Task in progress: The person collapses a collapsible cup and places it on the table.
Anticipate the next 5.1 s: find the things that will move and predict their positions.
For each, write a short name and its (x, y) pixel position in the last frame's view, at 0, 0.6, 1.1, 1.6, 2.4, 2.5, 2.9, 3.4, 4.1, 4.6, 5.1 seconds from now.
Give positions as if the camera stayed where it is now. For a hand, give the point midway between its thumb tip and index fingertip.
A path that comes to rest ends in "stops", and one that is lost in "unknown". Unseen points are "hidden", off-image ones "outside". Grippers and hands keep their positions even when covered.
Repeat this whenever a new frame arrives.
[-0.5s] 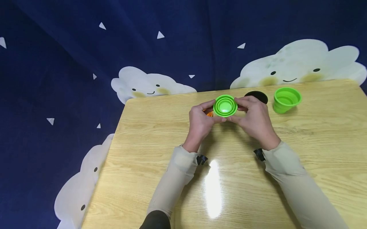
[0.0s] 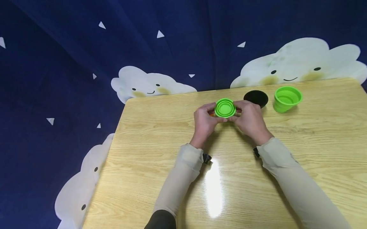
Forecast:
black collapsible cup: (256, 99) (256, 99) (256, 99) (256, 99) (256, 99) (256, 99) (256, 99) (257, 101) (256, 104) (257, 113) (258, 115)
left hand: (224, 112) (224, 119) (224, 121) (223, 121) (240, 107) (243, 106) (248, 102) (251, 101) (247, 103) (248, 113) (247, 117)
right hand: (231, 112) (231, 118) (232, 120) (232, 120) (257, 110) (262, 108) (265, 106) (263, 102) (259, 106) (260, 114) (255, 117)

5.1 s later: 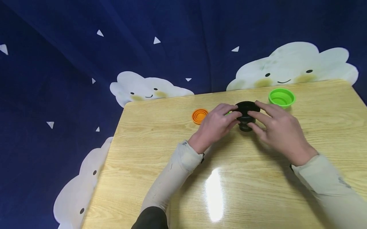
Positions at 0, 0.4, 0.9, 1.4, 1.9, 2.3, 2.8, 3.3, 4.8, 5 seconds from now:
black collapsible cup: (247, 114) (246, 117) (246, 125) (249, 123) (251, 120) (247, 119) (243, 115) (246, 113) stops
left hand: (242, 118) (242, 117) (242, 115) (242, 117) (243, 132) (242, 126) (238, 121) (241, 120) (240, 117) (240, 114)
right hand: (248, 118) (252, 118) (253, 117) (252, 114) (259, 114) (255, 110) (254, 120) (257, 120) (259, 114) (260, 113)

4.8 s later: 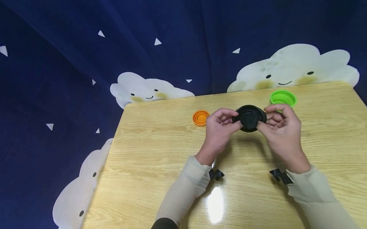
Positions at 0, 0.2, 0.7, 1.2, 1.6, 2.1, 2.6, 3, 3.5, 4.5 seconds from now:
left hand: (241, 119) (241, 116) (241, 115) (242, 115) (241, 116) (238, 113) (236, 111) (240, 114) stops

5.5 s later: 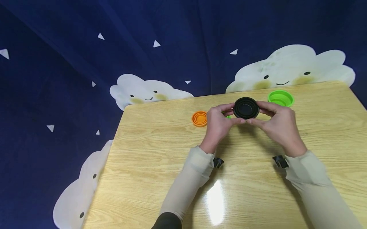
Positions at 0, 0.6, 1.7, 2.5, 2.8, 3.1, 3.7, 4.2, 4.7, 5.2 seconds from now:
black collapsible cup: (246, 108) (249, 113) (251, 116) (254, 113) stops
large green collapsible cup: (281, 99) (281, 99) (281, 99) (281, 99) (281, 99) (281, 99) (282, 101) (281, 102) (269, 113) (261, 120)
left hand: (242, 112) (243, 116) (245, 120) (263, 109) (270, 106) (273, 101) (276, 100) (276, 100) (259, 112) (251, 122)
right hand: (252, 112) (253, 118) (252, 121) (276, 112) (293, 107) (295, 105) (290, 101) (286, 103) (275, 116) (263, 123)

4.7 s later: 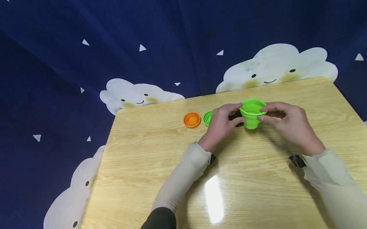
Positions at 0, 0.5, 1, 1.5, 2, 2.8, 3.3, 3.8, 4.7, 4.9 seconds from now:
large green collapsible cup: (252, 113) (244, 120) (242, 122) (241, 131) (247, 126) (238, 120) (235, 115) (237, 116) (240, 118) (239, 119)
left hand: (246, 111) (238, 122) (236, 121) (237, 118) (237, 125) (232, 124) (231, 121) (234, 126) (231, 120) (231, 121)
right hand: (261, 115) (250, 123) (250, 124) (249, 120) (250, 116) (248, 116) (248, 123) (245, 121) (253, 119) (257, 121)

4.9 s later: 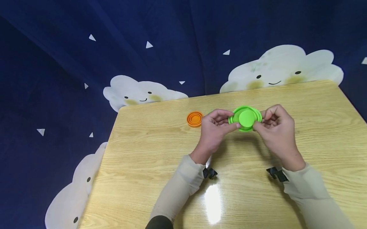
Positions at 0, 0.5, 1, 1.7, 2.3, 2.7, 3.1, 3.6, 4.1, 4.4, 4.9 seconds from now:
large green collapsible cup: (245, 119) (245, 116) (245, 116) (245, 116) (246, 115) (247, 114) (249, 112) (249, 111) (247, 111) (248, 112) (251, 109)
left hand: (237, 120) (236, 119) (239, 116) (238, 115) (237, 111) (238, 111) (239, 113) (241, 112) (239, 112) (240, 113) (246, 112)
right hand: (263, 121) (258, 117) (254, 114) (253, 116) (257, 112) (258, 111) (260, 110) (259, 109) (260, 110) (260, 113) (260, 114)

